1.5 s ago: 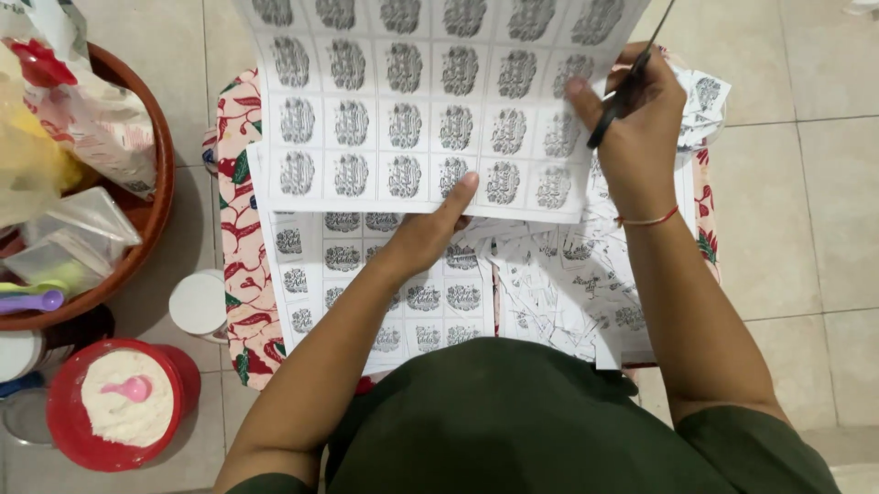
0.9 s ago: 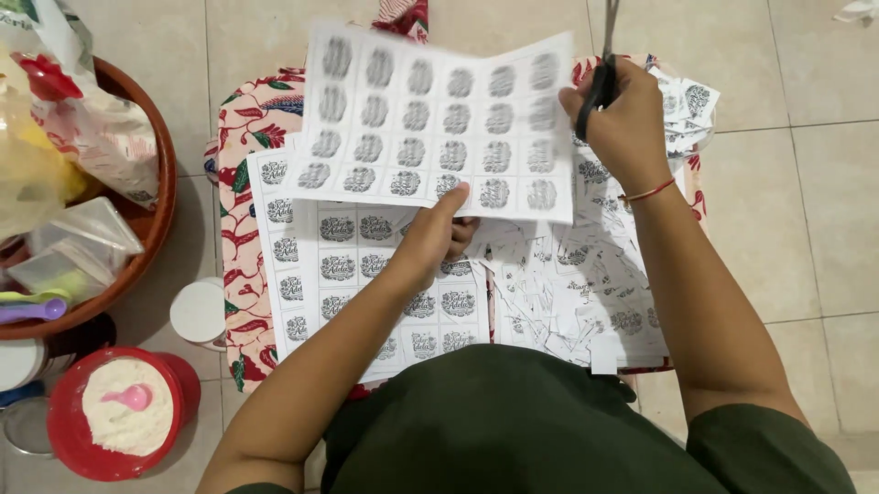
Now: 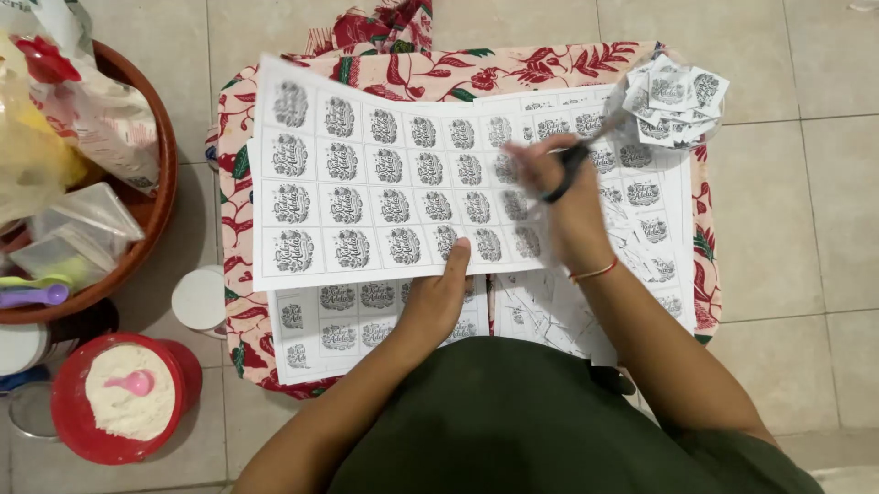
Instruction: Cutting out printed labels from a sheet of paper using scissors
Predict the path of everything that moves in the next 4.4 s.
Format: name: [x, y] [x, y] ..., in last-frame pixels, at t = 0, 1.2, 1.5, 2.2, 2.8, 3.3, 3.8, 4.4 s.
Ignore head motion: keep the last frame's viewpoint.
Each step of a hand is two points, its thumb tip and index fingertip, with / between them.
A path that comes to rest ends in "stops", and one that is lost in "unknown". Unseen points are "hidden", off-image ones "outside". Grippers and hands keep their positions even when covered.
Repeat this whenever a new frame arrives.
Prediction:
printed label sheet: [409, 172] [407, 199] [409, 182] [417, 164] [407, 164] [355, 123] [382, 122] [385, 122]
black-handled scissors: [585, 144] [587, 206] [610, 217] [630, 211] [640, 207] [549, 271] [540, 236] [537, 248]
left hand: [466, 241]/[466, 280] [452, 247]/[441, 298] [452, 248]/[444, 297] [419, 227]/[450, 290] [421, 219]/[441, 272] [393, 221]/[429, 214] [430, 216]/[485, 245] [440, 222]/[464, 283]
right hand: [521, 143]/[533, 146] [539, 225]/[565, 221] [548, 221]/[578, 225] [561, 213]/[590, 215] [592, 225]/[582, 213] [536, 303]/[529, 302] [518, 269]/[512, 276] [521, 280]/[511, 280]

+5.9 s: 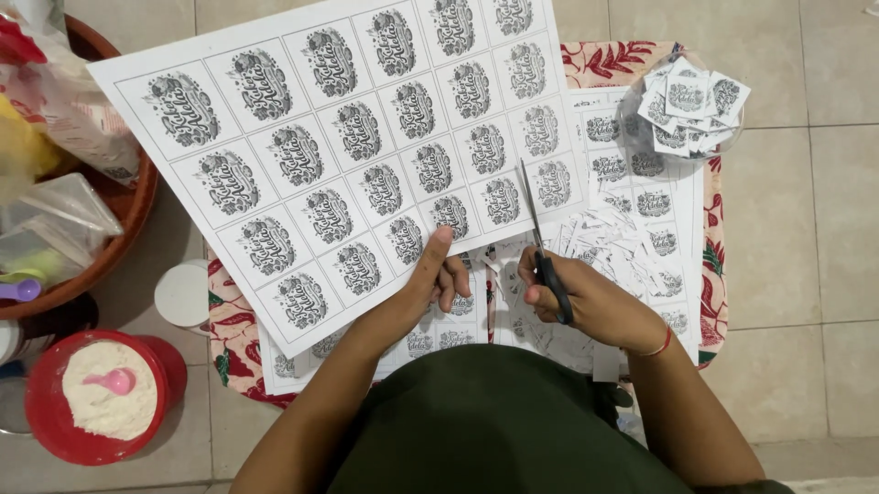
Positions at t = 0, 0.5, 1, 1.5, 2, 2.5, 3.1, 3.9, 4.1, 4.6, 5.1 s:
printed label sheet: [387, 121] [386, 121] [402, 125] [414, 132] [409, 135] [426, 149] [419, 154] [424, 188] [424, 188] [425, 201] [430, 207]
black-handled scissors: [540, 248] [541, 248] [544, 248] [546, 240] [544, 240] [548, 235] [542, 235] stops
left hand: [449, 232]/[476, 291] [452, 232]/[476, 290] [458, 235]/[477, 294] [468, 243]/[483, 303] [459, 247]/[479, 299] [466, 259]/[475, 318] [467, 261]/[476, 320] [471, 281]/[471, 333] [469, 279]/[471, 333] [461, 289]/[460, 345] [460, 293]/[459, 349]
right hand: [514, 289]/[528, 299] [513, 284]/[534, 302] [516, 287]/[527, 301] [517, 277]/[530, 291] [513, 277]/[530, 295] [512, 263]/[530, 282] [509, 262]/[529, 283] [516, 262]/[534, 287] [512, 261]/[531, 284] [514, 255]/[527, 279] [519, 258]/[529, 281]

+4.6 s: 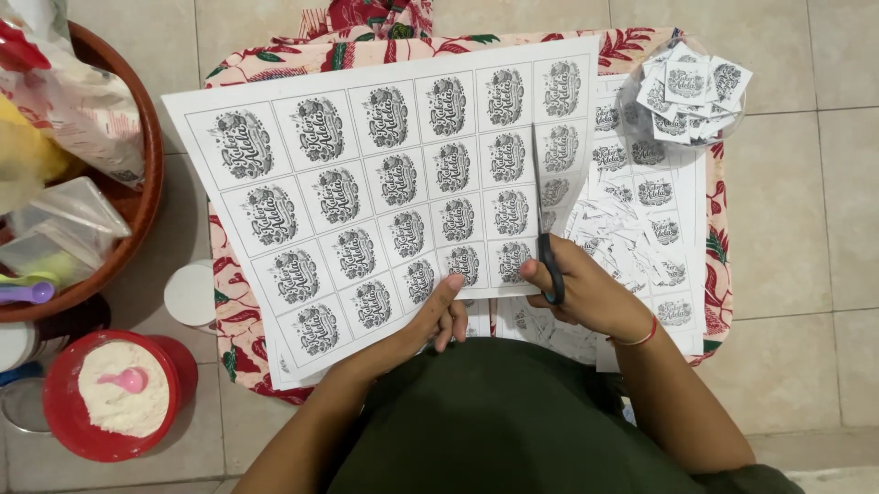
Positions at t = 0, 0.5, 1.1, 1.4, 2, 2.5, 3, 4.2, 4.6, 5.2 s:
printed label sheet: [426, 196] [431, 202] [425, 209] [434, 216] [443, 224] [440, 224] [428, 223] [396, 227] [399, 207] [434, 192]
black-handled scissors: [540, 224] [543, 222] [537, 224] [542, 219] [554, 210] [553, 196] [539, 188] [528, 184] [555, 176] [598, 177]
left hand: [463, 283]/[463, 339] [463, 288]/[463, 343] [458, 293]/[456, 349] [456, 301]/[454, 354] [462, 302]/[459, 362] [459, 307]/[458, 363] [456, 304]/[454, 358] [449, 298]/[445, 358] [446, 283]/[446, 348] [394, 271]/[417, 321]
right hand: [515, 248]/[529, 272] [520, 251]/[532, 274] [513, 249]/[524, 277] [517, 246]/[528, 276] [537, 229]/[532, 264] [535, 214]/[524, 249] [525, 209]/[520, 241] [502, 208]/[518, 245] [505, 212]/[515, 224] [535, 214]/[549, 230]

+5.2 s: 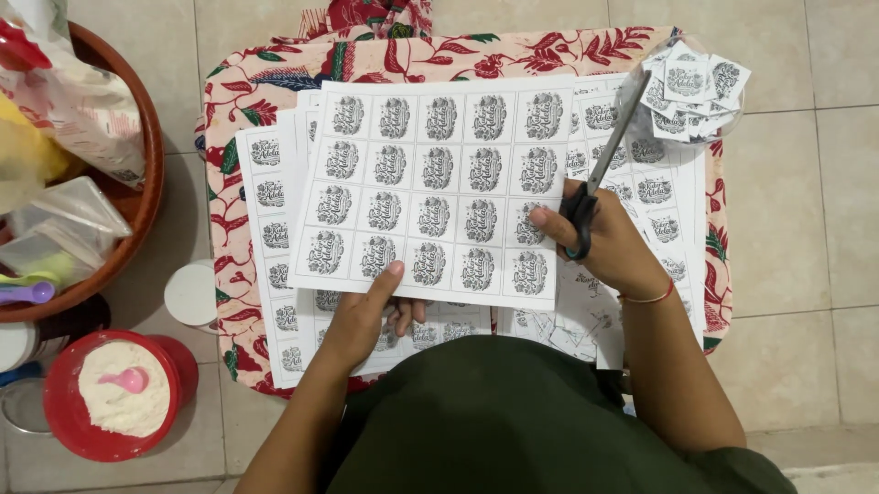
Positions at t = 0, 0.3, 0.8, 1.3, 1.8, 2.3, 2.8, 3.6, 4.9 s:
printed label sheet: [434, 191] [438, 185] [442, 182] [393, 152] [386, 182] [382, 138] [396, 144] stops
black-handled scissors: [596, 176] [609, 173] [616, 162] [596, 207] [549, 260] [524, 253] [521, 242] stops
left hand: [394, 269]/[417, 319] [399, 270]/[425, 324] [404, 273]/[414, 319] [386, 250]/[406, 297] [368, 235]/[399, 276] [385, 240]/[414, 279] [397, 248]/[421, 286] [402, 249]/[424, 285] [405, 250]/[424, 285]
right hand: [534, 213]/[548, 228] [543, 201]/[553, 213] [553, 189]/[561, 198] [579, 243]/[550, 226] [538, 303]/[534, 300] [509, 289]/[505, 307] [499, 276]/[499, 299] [498, 275]/[503, 296] [504, 284]/[511, 291]

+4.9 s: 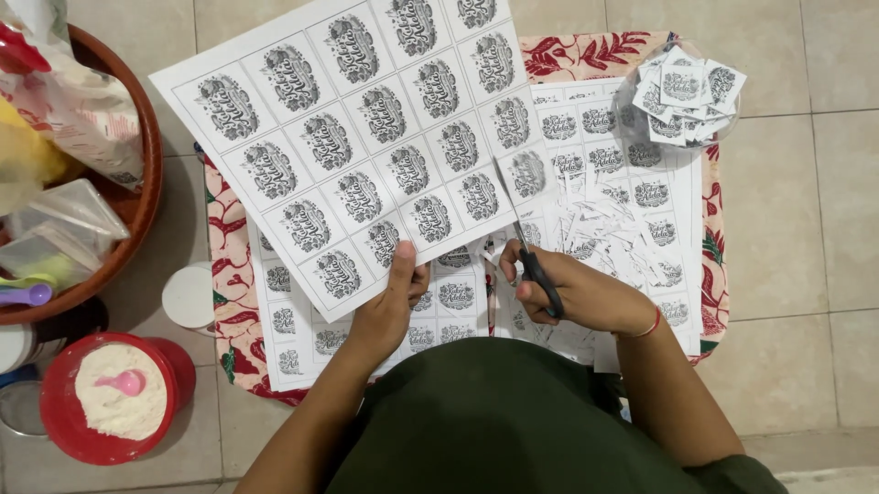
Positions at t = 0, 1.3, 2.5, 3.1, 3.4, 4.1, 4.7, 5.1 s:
printed label sheet: [397, 144] [415, 152] [412, 151] [435, 164] [433, 168] [439, 176] [448, 185] [444, 186]
black-handled scissors: [522, 243] [525, 234] [522, 230] [532, 228] [528, 226] stops
left hand: [401, 252]/[420, 287] [410, 258]/[424, 300] [412, 255]/[425, 301] [410, 259]/[421, 307] [411, 261]/[418, 311] [421, 266]/[420, 324] [421, 273]/[420, 327] [422, 282]/[422, 334]
right hand: [499, 286]/[507, 293] [503, 280]/[509, 285] [497, 274]/[512, 286] [518, 264]/[516, 281] [511, 262]/[519, 283] [511, 260]/[515, 282] [513, 255]/[515, 274] [511, 256]/[513, 270]

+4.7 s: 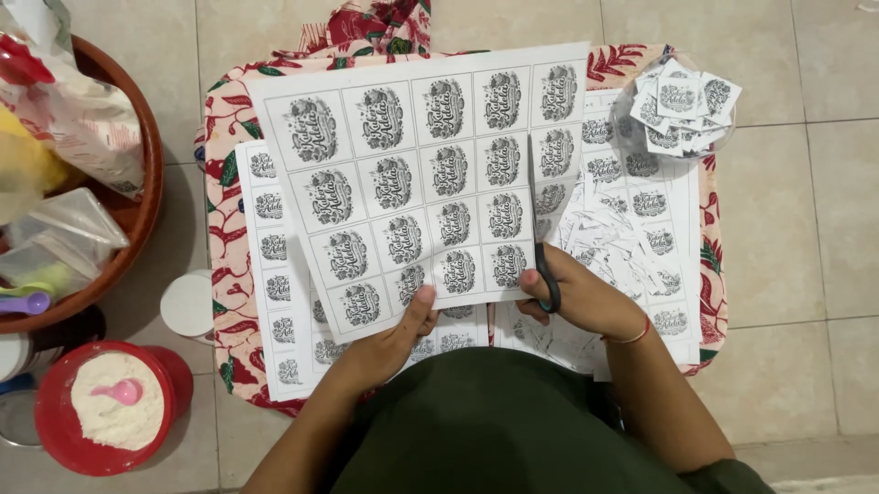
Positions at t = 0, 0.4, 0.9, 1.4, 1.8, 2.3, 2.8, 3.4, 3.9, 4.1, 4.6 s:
printed label sheet: [450, 196] [447, 197] [461, 211] [455, 208] [462, 212] [462, 214] [461, 213] [457, 212] [457, 212] [459, 216] [466, 222]
black-handled scissors: [536, 233] [533, 232] [542, 226] [537, 221] [543, 213] [543, 212] [540, 211] [537, 212] [538, 213] [539, 214] [548, 207]
left hand: [423, 284]/[423, 337] [425, 292]/[424, 344] [430, 299]/[428, 350] [431, 297]/[427, 348] [430, 300]/[427, 350] [424, 299]/[423, 351] [426, 301]/[421, 354] [426, 294]/[420, 348] [425, 293]/[419, 348] [426, 295]/[420, 350] [428, 302]/[418, 357]
right hand: [516, 266]/[517, 284] [513, 266]/[515, 280] [525, 251]/[512, 268] [511, 245]/[509, 269] [526, 234]/[530, 261] [521, 227]/[527, 255] [523, 226]/[529, 256] [510, 233]/[519, 266] [507, 230]/[517, 264] [521, 227]/[525, 254] [532, 218]/[534, 244]

